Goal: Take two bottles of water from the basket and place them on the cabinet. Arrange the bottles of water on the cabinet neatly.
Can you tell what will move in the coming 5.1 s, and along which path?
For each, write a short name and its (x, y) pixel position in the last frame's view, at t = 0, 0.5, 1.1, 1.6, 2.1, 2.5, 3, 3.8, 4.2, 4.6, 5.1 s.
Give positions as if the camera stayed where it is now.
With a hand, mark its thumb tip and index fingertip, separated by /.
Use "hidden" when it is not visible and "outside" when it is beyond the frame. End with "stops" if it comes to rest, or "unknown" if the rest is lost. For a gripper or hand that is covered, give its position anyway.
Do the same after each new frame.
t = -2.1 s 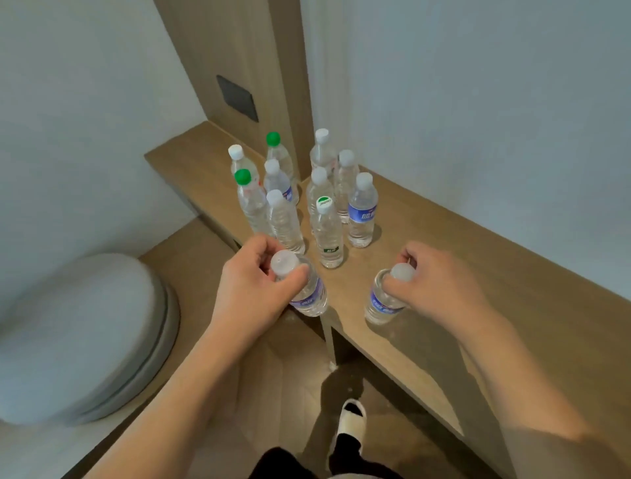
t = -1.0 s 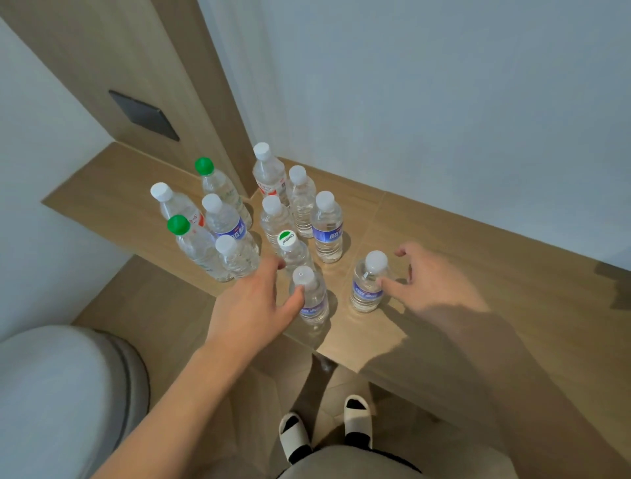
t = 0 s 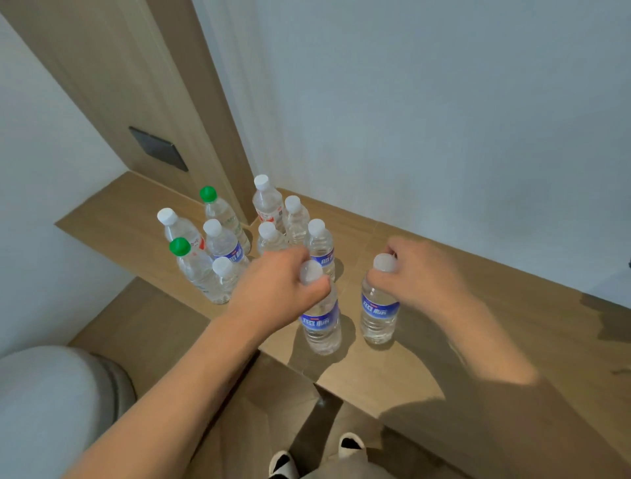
blue-label water bottle: (319, 312) (303, 110) (269, 135) (273, 164) stops
blue-label water bottle: (381, 302) (378, 165) (302, 153) (294, 168) (291, 168) (287, 166) (287, 159) stops
blue-label water bottle: (225, 245) (225, 245) (225, 245) (225, 245) (225, 245) (225, 245) (227, 244) (210, 166) (265, 94) (321, 148) (319, 175)
blue-label water bottle: (320, 247) (320, 247) (320, 247) (320, 247) (320, 247) (320, 247) (320, 247) (328, 221) (341, 167) (349, 182) (343, 185)
left hand: (325, 274)/(305, 278) (307, 43)/(286, 51) (274, 106)/(265, 102) (274, 141)/(271, 141) (277, 141)/(274, 139) (268, 140)/(264, 133) (221, 194)/(216, 193) (208, 128)/(190, 128) (271, 41)/(261, 45) (331, 112)/(323, 107) (324, 154)/(320, 147)
right hand: (371, 271)/(389, 267) (376, 119)/(386, 114) (296, 124)/(307, 117) (290, 146)/(300, 141) (288, 146)/(296, 143) (288, 149)/(301, 135) (303, 204)/(319, 199) (318, 187)/(331, 184) (339, 126)/(355, 124) (352, 146)/(366, 148) (349, 153)/(364, 156)

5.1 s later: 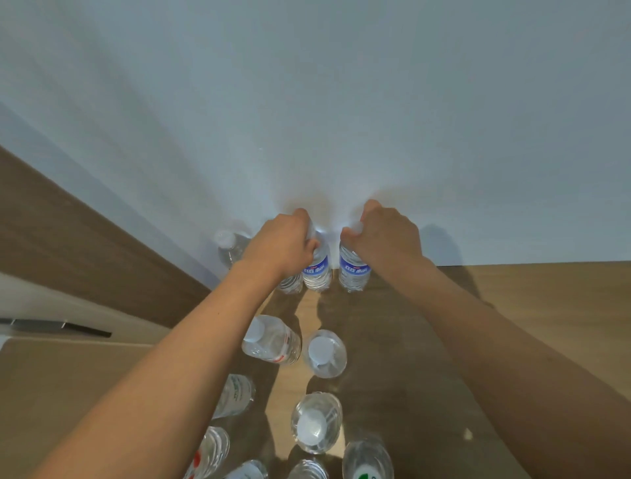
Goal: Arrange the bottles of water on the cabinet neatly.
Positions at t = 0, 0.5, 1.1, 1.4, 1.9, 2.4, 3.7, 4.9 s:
blue-label water bottle: (354, 264) (338, 266) (329, 285) stops
red-label water bottle: (208, 452) (208, 452) (208, 452) (208, 452) (176, 470) outside (237, 308) (222, 300)
red-label water bottle: (271, 340) (271, 340) (271, 340) (271, 340) (269, 351) (237, 344) (271, 300) (262, 322)
green-capped water bottle: (233, 395) (233, 395) (233, 395) (233, 395) (233, 395) (233, 395) (233, 395) (195, 415)
left hand: (313, 237)/(301, 227) (307, 237)/(297, 231) (175, 319)/(182, 301) (97, 457)/(93, 441) (136, 474)/outside outside (213, 280)/(219, 271) outside
right hand: (351, 225)/(369, 218) (324, 229)/(348, 222) (306, 293)/(309, 263) (236, 361)/(234, 311) (241, 344)/(251, 317) (198, 326)/(198, 296) (257, 279)/(261, 260) (167, 416)/(158, 371)

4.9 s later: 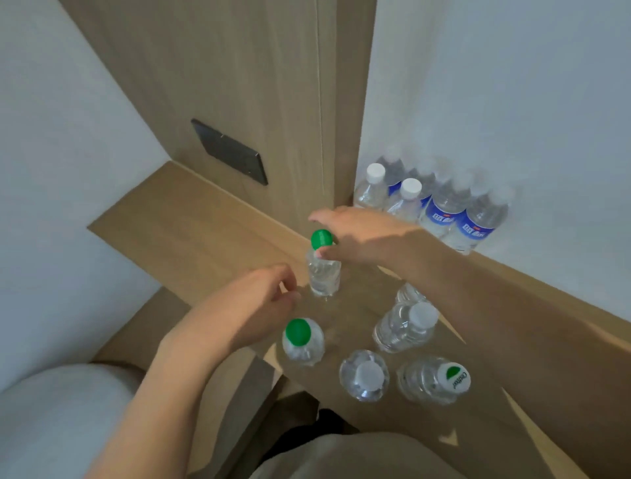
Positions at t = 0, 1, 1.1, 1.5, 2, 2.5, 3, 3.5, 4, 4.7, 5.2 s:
green-capped water bottle: (303, 341) (335, 229) (369, 205) (496, 161) (469, 226) (441, 234) (439, 234) (445, 219) stops
green-capped water bottle: (323, 265) (397, 205) (425, 193) (551, 181) (506, 243) (474, 247) (464, 248) (471, 245) (477, 237) stops
unlabeled white-capped water bottle: (406, 327) (406, 327) (406, 327) (406, 327) (406, 327) (406, 327) (406, 327) (406, 327) (407, 326) (360, 259) (358, 233)
unlabeled white-capped water bottle: (410, 295) (410, 295) (410, 295) (410, 295) (410, 295) (410, 295) (410, 295) (410, 295) (429, 290) (403, 265) (383, 246)
left hand: (300, 286)/(298, 287) (371, 153)/(306, 154) (417, 117)/(344, 118) (568, 77)/(504, 81) (507, 187)/(470, 180) (463, 206)/(444, 198) (460, 210)/(439, 202) (428, 210)/(431, 198) (423, 328)/(423, 300) (371, 243)/(357, 235) (365, 204)/(349, 202)
right hand: (314, 250)/(312, 220) (394, 143)/(424, 137) (437, 120)/(470, 115) (591, 107)/(630, 108) (528, 193)/(557, 194) (489, 205)/(510, 208) (479, 211)/(500, 217) (492, 210)/(490, 220) (441, 266)/(445, 250) (404, 245)/(418, 237) (384, 229)/(401, 227)

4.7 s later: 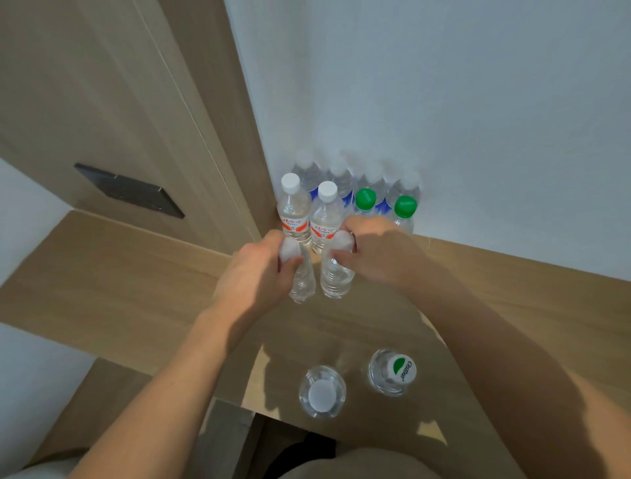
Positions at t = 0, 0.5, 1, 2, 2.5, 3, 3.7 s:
unlabeled white-capped water bottle: (298, 271) (292, 244) (290, 241) (281, 231) stops
unlabeled white-capped water bottle: (338, 267) (312, 253) (310, 245) (347, 258) stops
clear white-capped water bottle: (322, 391) (322, 391) (322, 391) (331, 387) (329, 329) (357, 264) (355, 262)
water bottle with green-and-white cap: (391, 371) (391, 371) (391, 371) (383, 369) (396, 329) (392, 271) (385, 268)
left hand: (299, 255)/(284, 250) (287, 216)/(272, 216) (283, 219)/(274, 215) (343, 388)/(329, 358) (333, 312)/(336, 292) (361, 241)/(359, 226) (362, 234)/(358, 217)
right hand: (332, 249)/(345, 237) (311, 236)/(327, 231) (310, 226)/(325, 222) (386, 386)/(395, 350) (394, 312)/(403, 298) (390, 249)/(407, 239) (385, 243)/(399, 235)

